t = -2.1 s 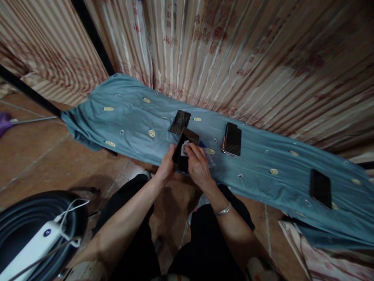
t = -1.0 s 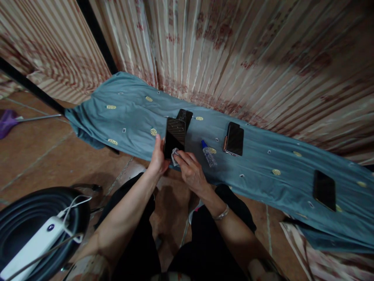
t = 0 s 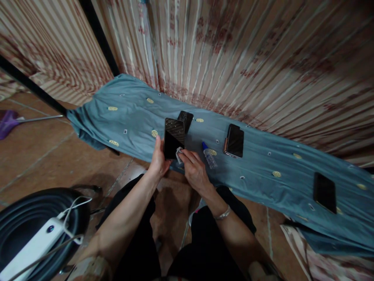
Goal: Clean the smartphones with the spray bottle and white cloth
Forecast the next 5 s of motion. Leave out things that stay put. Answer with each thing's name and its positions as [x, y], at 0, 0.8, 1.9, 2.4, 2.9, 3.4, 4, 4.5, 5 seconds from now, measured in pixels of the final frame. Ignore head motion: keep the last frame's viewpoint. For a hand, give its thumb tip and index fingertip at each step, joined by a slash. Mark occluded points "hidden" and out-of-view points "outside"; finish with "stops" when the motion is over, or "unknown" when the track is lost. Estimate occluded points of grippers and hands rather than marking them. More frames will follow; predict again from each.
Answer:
black smartphone: [174, 140] [182, 146] [189, 152] [190, 153] [191, 152] [189, 150] [192, 152] [189, 149] [189, 157]
white cloth: [179, 155] [189, 147] [209, 150] [208, 153] [209, 152] [206, 151] [207, 151] [201, 145] [193, 140]
left hand: [159, 133]/[174, 135] [171, 138]/[184, 140] [180, 147]/[187, 150] [182, 148]/[188, 151] [181, 146]/[189, 148] [179, 145]/[187, 147] [194, 157]/[184, 141] [196, 161]/[186, 145] [188, 153]/[192, 157]
right hand: [185, 160]/[175, 153] [194, 152]/[184, 145] [207, 136]/[206, 140] [208, 136]/[205, 143] [209, 137]/[206, 141] [206, 139]/[204, 144] [207, 138]/[207, 147] [202, 138]/[197, 142] [197, 147]/[192, 134]

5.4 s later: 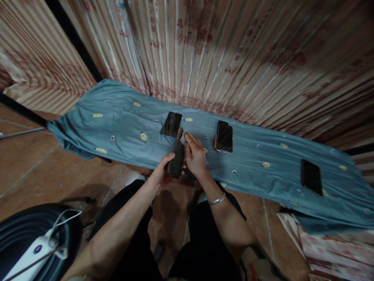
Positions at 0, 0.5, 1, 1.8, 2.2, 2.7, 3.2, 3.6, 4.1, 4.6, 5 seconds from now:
white cloth: [183, 138] [184, 140] [187, 141] [177, 144] [176, 144] [179, 141] [184, 139] [178, 146] [180, 146] [179, 146] [177, 152]
left hand: [175, 153]/[182, 156] [172, 150]/[182, 151] [176, 153]/[185, 155] [177, 151]/[178, 156] [174, 151]/[178, 154] [180, 154]/[179, 160] [177, 155]/[181, 159] [173, 151]/[178, 155] [178, 154]/[179, 157] [178, 155]/[181, 157] [173, 150]/[176, 152]
right hand: [187, 144]/[181, 133] [188, 145]/[182, 136] [191, 145]/[184, 136] [183, 154]/[173, 141] [182, 154]/[171, 141] [183, 152]/[177, 137] [186, 148]/[182, 135] [181, 150]/[175, 141] [182, 151]/[175, 142] [183, 151]/[175, 142] [180, 153]/[173, 150]

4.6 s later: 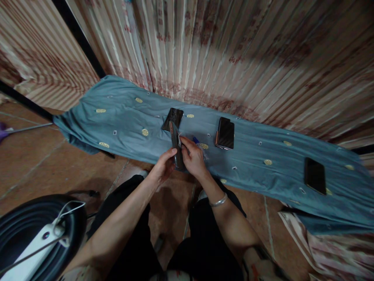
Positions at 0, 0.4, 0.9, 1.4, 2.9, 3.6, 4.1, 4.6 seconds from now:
black smartphone: [176, 146] [171, 144] [170, 142] [166, 141] [172, 144] [168, 141] [169, 141] [174, 142]
white cloth: [179, 141] [177, 147] [176, 148] [175, 152] [178, 153] [181, 161] stops
left hand: [178, 150]/[180, 152] [172, 145]/[175, 147] [167, 141]/[172, 143] [164, 138]/[169, 140] [174, 143]/[176, 148] [163, 136]/[171, 143] [168, 138]/[174, 143] unknown
right hand: [183, 146]/[176, 137] [180, 148]/[173, 145] [182, 151]/[172, 147] [181, 154]/[170, 150] [179, 154]/[172, 150] [180, 158]/[173, 152] stops

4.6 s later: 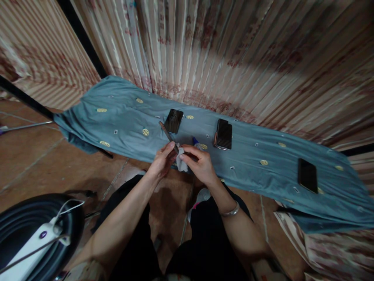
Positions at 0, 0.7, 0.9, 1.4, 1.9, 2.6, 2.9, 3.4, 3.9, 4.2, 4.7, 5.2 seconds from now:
black smartphone: [175, 141] [182, 142] [191, 148] [203, 149] [199, 144] [190, 141] [186, 139] [193, 145] [199, 148] [200, 149] [202, 147] [196, 142]
white cloth: [182, 160] [190, 158] [198, 155] [211, 161] [204, 149] [192, 138] [190, 136] [196, 136] [200, 130] [201, 130] [205, 137] [198, 137]
right hand: [180, 156]/[177, 150] [186, 152]/[184, 147] [193, 149]/[191, 144] [208, 155]/[205, 151] [202, 147]/[199, 142] [193, 140]/[187, 132] [191, 140]/[185, 133] [197, 141]/[192, 133] [202, 135]/[196, 127] [204, 135]/[198, 127] [207, 137]/[201, 131] [201, 141]/[195, 133]

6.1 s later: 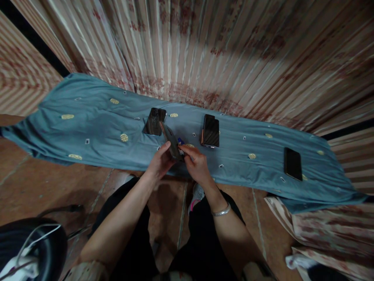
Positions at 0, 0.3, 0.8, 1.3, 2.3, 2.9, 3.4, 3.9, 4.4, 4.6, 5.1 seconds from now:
black smartphone: [171, 142] [170, 141] [166, 139] [168, 143] [166, 138] [172, 138] [179, 141] [181, 145] [183, 146] stops
white cloth: [181, 151] [183, 156] [183, 157] [182, 158] [182, 161] [185, 162] [188, 158] [192, 154] [195, 150] [196, 150] [194, 155]
left hand: [171, 141]/[176, 145] [168, 138]/[174, 140] [169, 139]/[171, 142] [174, 141]/[169, 142] [174, 141]/[170, 142] [182, 147]/[175, 140] [187, 152]/[181, 145] [190, 160]/[182, 143] [188, 164]/[177, 142] stops
right hand: [186, 155]/[175, 147] [188, 157]/[178, 149] [186, 156]/[178, 149] [183, 155]/[177, 147] [184, 156]/[179, 149] [182, 155]/[179, 150] [185, 151]/[182, 147] [189, 146]/[186, 145] [198, 138]/[194, 137] [200, 139]/[195, 135] [198, 138]/[196, 146]

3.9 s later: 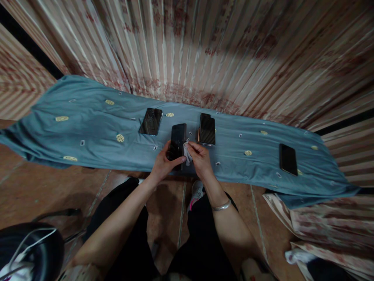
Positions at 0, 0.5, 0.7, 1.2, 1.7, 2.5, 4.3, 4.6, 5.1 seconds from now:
black smartphone: [177, 144] [179, 145] [179, 145] [180, 145] [180, 147] [178, 149] [169, 157] stops
left hand: [186, 158]/[177, 142] [184, 162]/[173, 141] [185, 162]/[173, 140] [184, 163]/[173, 140] [182, 164]/[171, 141] [181, 165]/[170, 142] unknown
right hand: [184, 144]/[182, 143] [193, 136]/[189, 135] [195, 137]/[191, 134] [193, 136]/[191, 144] [196, 134]/[197, 147] [194, 135]/[190, 141] [184, 135]/[184, 145] [184, 133]/[184, 144] [181, 136]/[180, 143]

